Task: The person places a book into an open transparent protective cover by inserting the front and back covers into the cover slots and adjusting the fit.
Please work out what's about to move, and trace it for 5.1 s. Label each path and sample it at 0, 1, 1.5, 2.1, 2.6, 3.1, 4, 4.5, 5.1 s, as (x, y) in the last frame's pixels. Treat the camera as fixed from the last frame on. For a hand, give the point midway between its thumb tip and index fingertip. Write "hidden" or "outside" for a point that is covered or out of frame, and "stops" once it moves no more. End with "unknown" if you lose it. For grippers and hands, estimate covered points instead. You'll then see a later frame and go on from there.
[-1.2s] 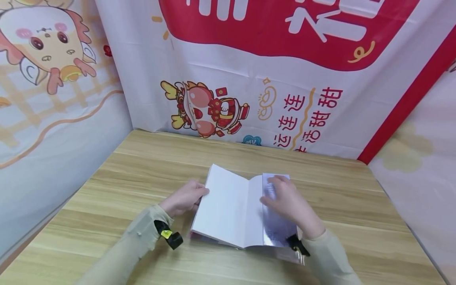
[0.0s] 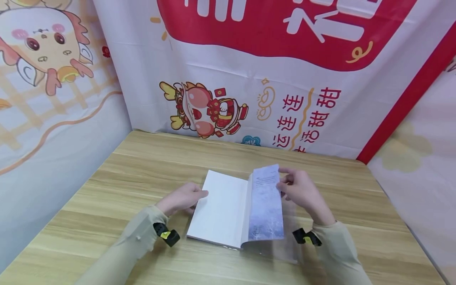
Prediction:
transparent plastic book cover: (281, 245) (281, 245) (281, 245) (281, 245) (281, 245) (281, 245) (285, 235) stops
left hand: (200, 198) (229, 184) (247, 188) (245, 187) (245, 191) (246, 193) stops
right hand: (274, 177) (263, 183) (261, 186) (260, 188) (261, 189) (261, 193) (271, 214) stops

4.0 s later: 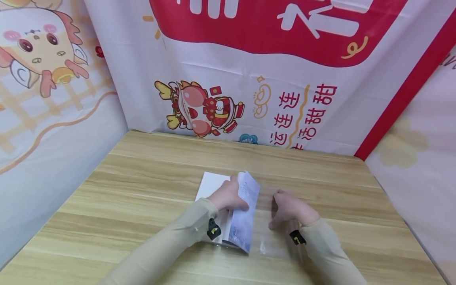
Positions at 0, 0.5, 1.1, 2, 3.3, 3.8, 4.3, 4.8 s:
left hand: (239, 195) (240, 196) (240, 194) (241, 193) (246, 203) stops

